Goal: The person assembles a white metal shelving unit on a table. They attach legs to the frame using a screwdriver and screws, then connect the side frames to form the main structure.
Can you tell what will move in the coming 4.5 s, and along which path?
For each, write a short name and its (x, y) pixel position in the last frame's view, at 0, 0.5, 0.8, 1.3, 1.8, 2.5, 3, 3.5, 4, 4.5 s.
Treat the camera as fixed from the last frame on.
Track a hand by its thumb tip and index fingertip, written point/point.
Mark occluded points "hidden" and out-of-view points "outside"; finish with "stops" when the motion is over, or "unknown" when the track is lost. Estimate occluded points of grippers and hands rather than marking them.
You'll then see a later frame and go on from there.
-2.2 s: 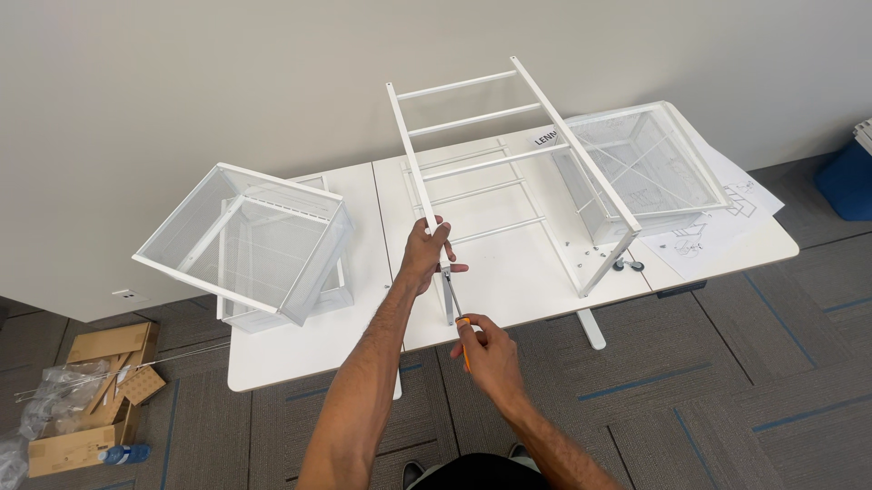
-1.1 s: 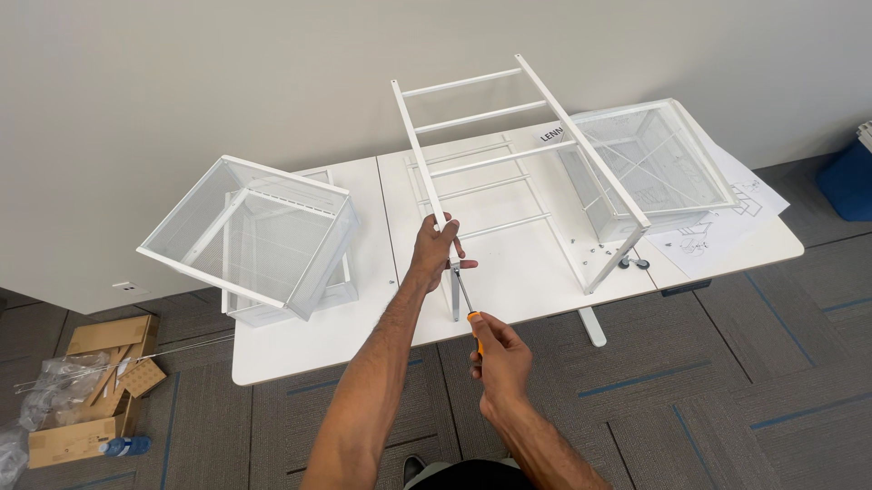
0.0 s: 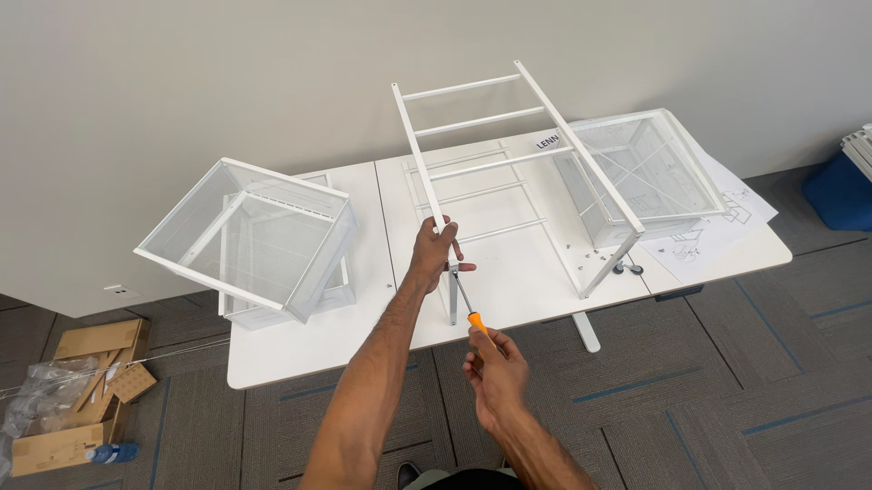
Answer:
right hand: (471, 333)/(483, 333) (465, 332)/(481, 336) (480, 330)/(460, 342) (472, 323)/(457, 327) (479, 318)/(476, 315) (473, 315)/(458, 318) (467, 316)/(464, 313) (460, 320)/(467, 313) (465, 306)/(453, 314) (472, 309)/(455, 311)

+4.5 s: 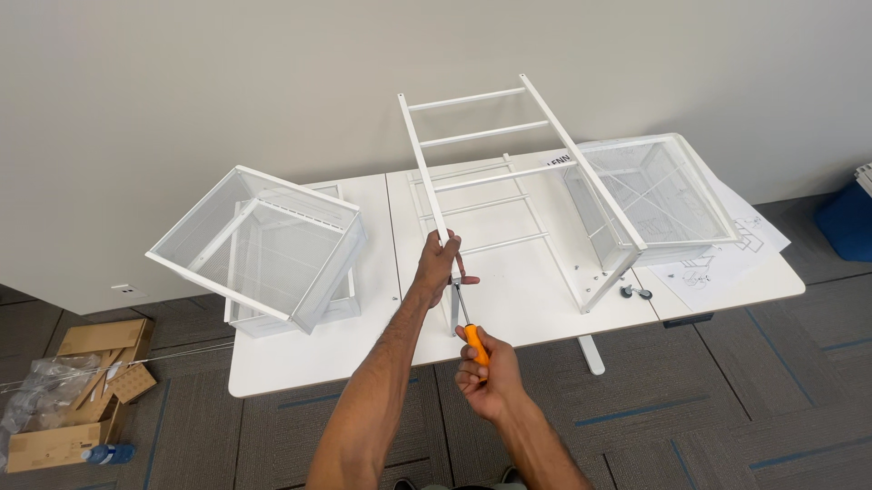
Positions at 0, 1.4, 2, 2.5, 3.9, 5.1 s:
orange-handled screwdriver: (471, 333) (472, 332) (475, 335) (486, 358) (521, 369) (678, 375)
left hand: (458, 237)/(455, 240) (455, 235)/(454, 237) (456, 230)/(454, 239) (454, 225)/(455, 233) (461, 356)/(460, 353) (647, 317)/(653, 317)
right hand: (478, 329)/(461, 330) (477, 325)/(456, 331) (476, 321)/(464, 326) (485, 345)/(467, 349) (517, 370)/(512, 367) (677, 382)/(665, 367)

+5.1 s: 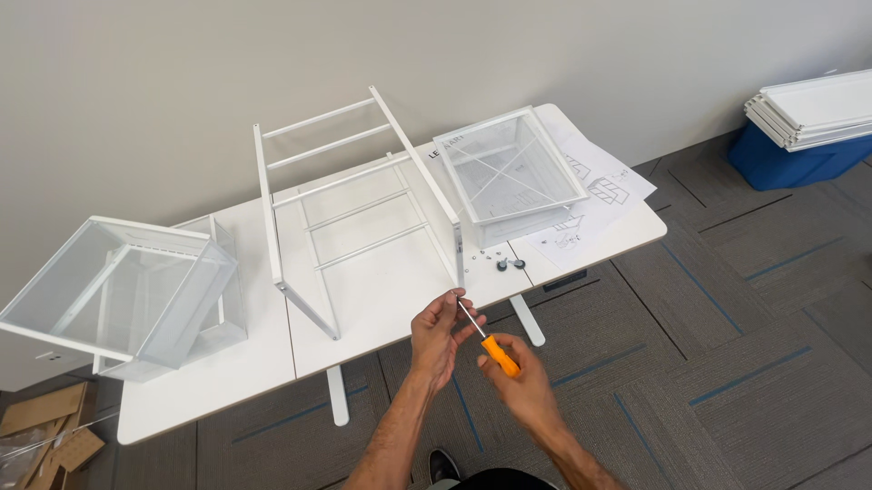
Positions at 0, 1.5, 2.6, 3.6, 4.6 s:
orange-handled screwdriver: (492, 346) (487, 277) (486, 273) stops
left hand: (454, 297)/(467, 295) (442, 189)/(440, 190) stops
right hand: (486, 353)/(486, 340) (486, 278)/(481, 279) (483, 277)/(485, 281) (480, 270)/(486, 263) (485, 280)/(494, 263)

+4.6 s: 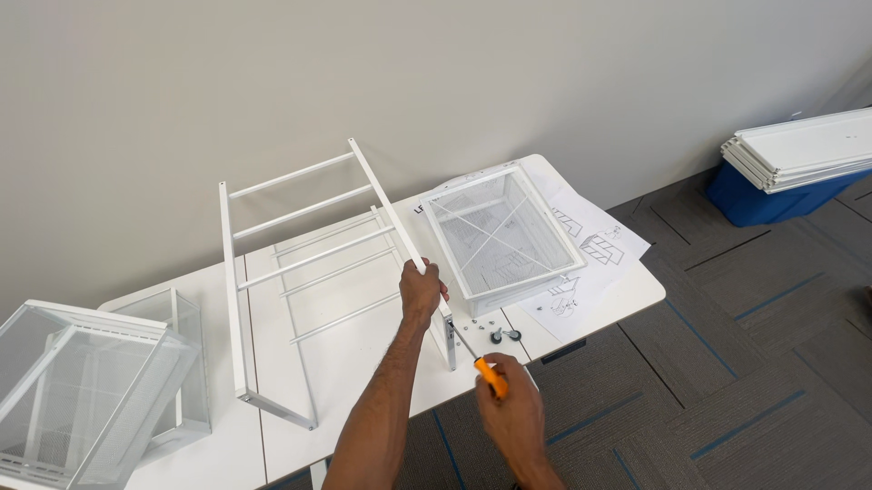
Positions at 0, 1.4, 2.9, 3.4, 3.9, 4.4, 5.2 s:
orange-handled screwdriver: (484, 367) (479, 368) (475, 371) (477, 376) (484, 372) (472, 363) (511, 364)
right hand: (482, 381)/(491, 358) (485, 369)/(472, 360) (472, 371)/(480, 361) (480, 365)/(466, 365) (487, 360)/(479, 361) (471, 362)/(474, 357) (501, 352)/(494, 354)

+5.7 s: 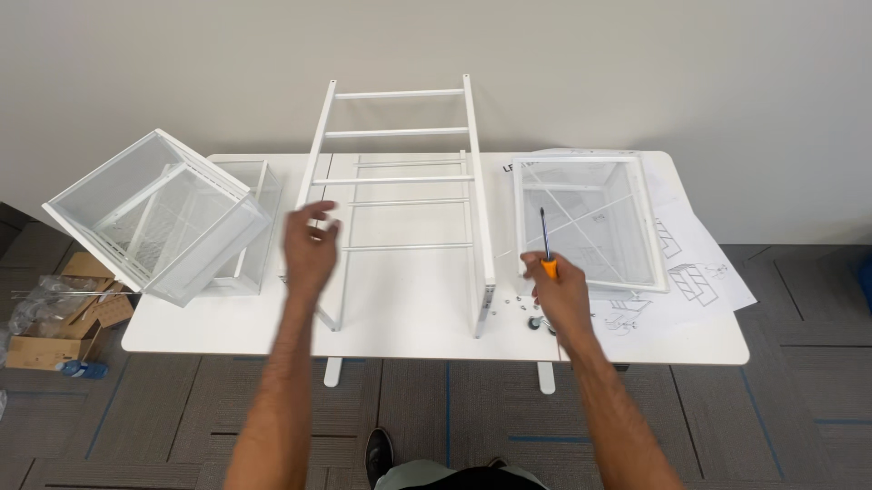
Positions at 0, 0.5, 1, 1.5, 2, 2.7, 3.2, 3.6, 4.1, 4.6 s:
white metal shelving frame: (398, 193) (382, 193) (366, 200) (364, 169) (364, 154) (363, 176) (376, 192) (386, 206) stops
orange-handled screwdriver: (549, 263) (507, 231) (505, 272) (504, 286) (489, 305) (483, 303) (497, 287) (495, 302) (496, 308) (499, 308)
left hand: (337, 224)/(334, 205) (305, 219)/(319, 227) (284, 257)/(299, 260) (286, 292)/(295, 287) (276, 305)/(285, 291) (262, 252)/(281, 243) (268, 265)/(302, 262) (289, 277)/(316, 279) (279, 280)/(315, 276) (279, 283)/(324, 283)
right hand: (529, 259)/(524, 264) (485, 224)/(486, 240) (480, 258)/(483, 281) (478, 278)/(490, 267) (461, 312)/(478, 303) (461, 309)/(472, 294) (477, 277)/(490, 263) (473, 297)/(488, 285) (473, 301)/(487, 286) (480, 303)/(491, 293)

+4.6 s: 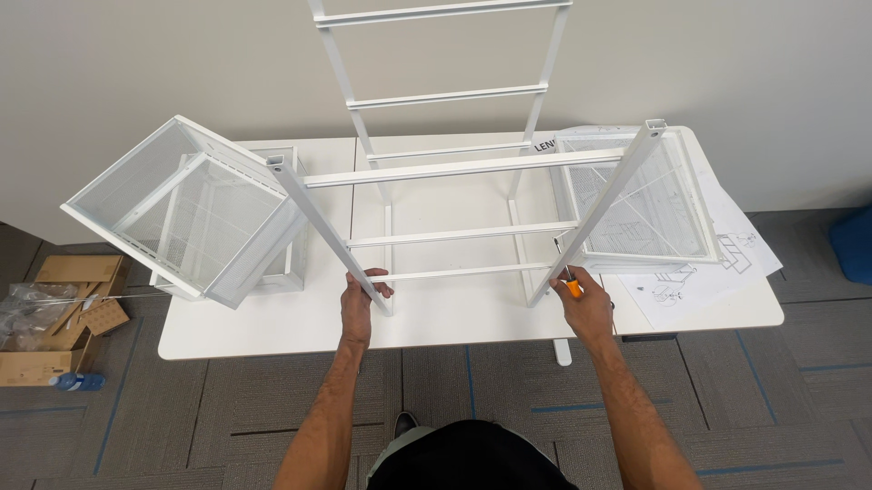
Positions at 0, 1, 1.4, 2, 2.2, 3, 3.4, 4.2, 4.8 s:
white metal shelving frame: (456, 191) (456, 192) (455, 173) (465, 152) (441, 151) (394, 196) (388, 199) (418, 199) (431, 198)
orange-handled screwdriver: (572, 284) (562, 293) (565, 284) (578, 264) (560, 268) (520, 280) (523, 292) (514, 298) (543, 282)
left hand: (342, 273)/(384, 270) (380, 309)/(379, 292) (379, 295)/(382, 293) (383, 294)/(394, 279) (403, 294)/(413, 267) (449, 255)/(456, 246) (476, 218)/(467, 201) (520, 217)/(501, 194) (539, 228)/(513, 200)
right hand: (554, 281)/(560, 270) (543, 291)/(550, 282) (546, 279)/(552, 272) (559, 257)/(563, 246) (541, 257)/(543, 246) (503, 281)/(514, 269) (505, 297)/(513, 288) (497, 303)/(498, 295) (526, 280)/(524, 277)

